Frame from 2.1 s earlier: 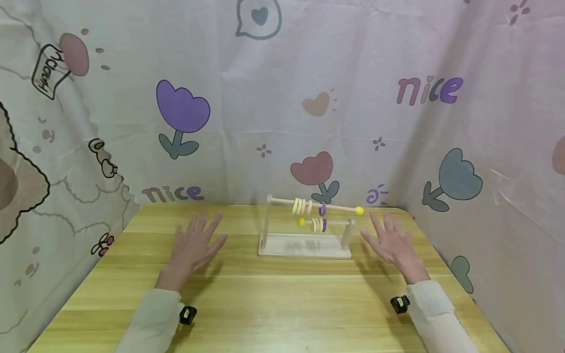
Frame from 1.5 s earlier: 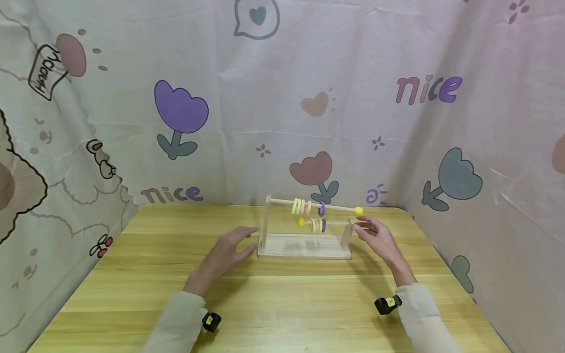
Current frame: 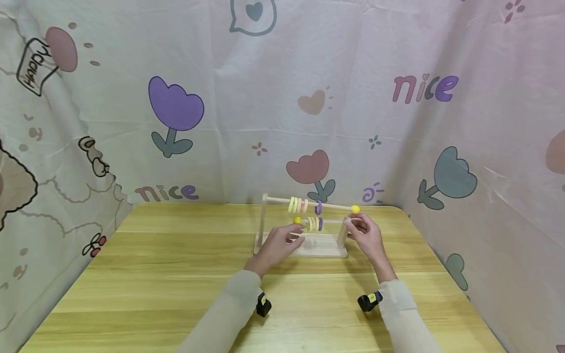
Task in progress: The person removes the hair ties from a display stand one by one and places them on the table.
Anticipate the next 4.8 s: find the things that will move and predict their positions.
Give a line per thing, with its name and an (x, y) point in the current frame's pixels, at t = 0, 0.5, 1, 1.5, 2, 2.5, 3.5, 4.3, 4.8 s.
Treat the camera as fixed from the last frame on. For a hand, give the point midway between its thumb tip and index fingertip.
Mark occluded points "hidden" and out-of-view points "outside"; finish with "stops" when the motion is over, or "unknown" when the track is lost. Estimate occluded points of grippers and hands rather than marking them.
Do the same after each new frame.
yellow hair tie: (310, 224) (310, 224) (310, 223) (305, 220) (301, 218) (294, 222) (281, 229) (263, 236) (252, 239)
left hand: (301, 235) (307, 233) (306, 230) (301, 227) (296, 226) (290, 229) (275, 237) (256, 245) (243, 248)

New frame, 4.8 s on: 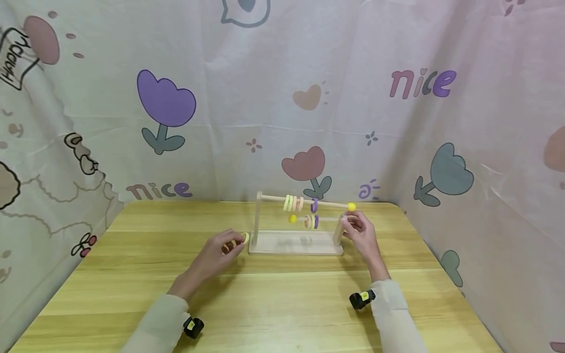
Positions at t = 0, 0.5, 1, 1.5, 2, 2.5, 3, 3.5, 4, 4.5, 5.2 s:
yellow hair tie: (246, 238) (236, 245) (224, 251) (211, 256) (199, 261) (189, 269) (194, 276) (201, 279) (201, 280) (196, 282) (196, 282)
left hand: (238, 248) (229, 255) (216, 261) (204, 266) (192, 271) (182, 279) (186, 285) (193, 290) (193, 292) (205, 278) (218, 269)

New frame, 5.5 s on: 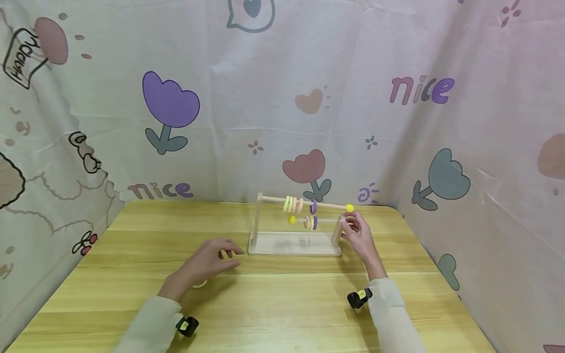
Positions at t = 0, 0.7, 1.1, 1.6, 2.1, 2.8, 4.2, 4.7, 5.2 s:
peach hair tie: (307, 223) (307, 223) (307, 223) (307, 223) (307, 223) (307, 223) (301, 225) (298, 223) (295, 222)
left hand: (234, 263) (261, 258) (274, 246) (284, 239) (294, 237) (302, 233) (296, 231) (292, 231) (289, 230)

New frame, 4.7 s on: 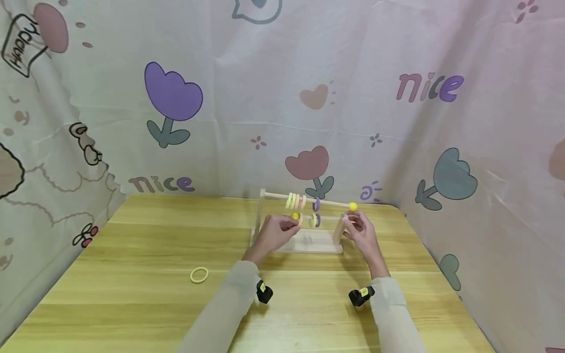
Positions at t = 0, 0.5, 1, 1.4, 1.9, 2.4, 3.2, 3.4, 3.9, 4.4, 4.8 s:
peach hair tie: (300, 221) (298, 220) (296, 219) (295, 218) (293, 219) (292, 225) (280, 240) (275, 240) (263, 244) (250, 249) (241, 255)
left hand: (295, 229) (291, 227) (291, 227) (290, 226) (287, 227) (284, 235) (269, 251) (263, 252) (250, 254) (236, 259) (228, 264)

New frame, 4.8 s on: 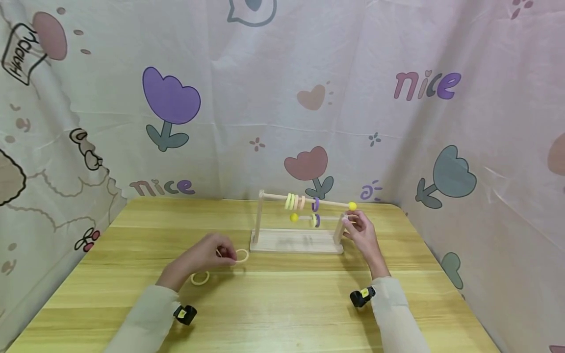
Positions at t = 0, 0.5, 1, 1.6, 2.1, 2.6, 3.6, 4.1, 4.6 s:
peach hair tie: (241, 256) (233, 262) (227, 268) (222, 273) stops
left hand: (228, 265) (221, 272) (215, 277) (210, 282) (208, 284) (209, 270) (226, 267) (244, 260) (264, 248)

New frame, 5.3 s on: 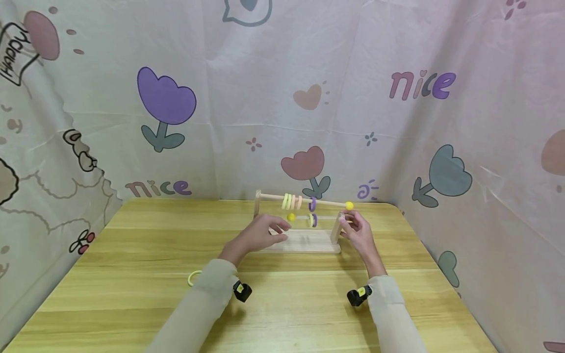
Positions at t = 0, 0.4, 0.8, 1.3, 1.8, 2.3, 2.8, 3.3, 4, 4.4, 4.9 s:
yellow hair tie: (311, 221) (311, 221) (311, 221) (311, 221) (311, 222) (309, 221) (304, 221) (301, 220) (297, 219) (295, 219) (293, 217)
left hand: (283, 235) (292, 231) (299, 231) (304, 230) (304, 232) (301, 230) (294, 227) (292, 228) (287, 226) stops

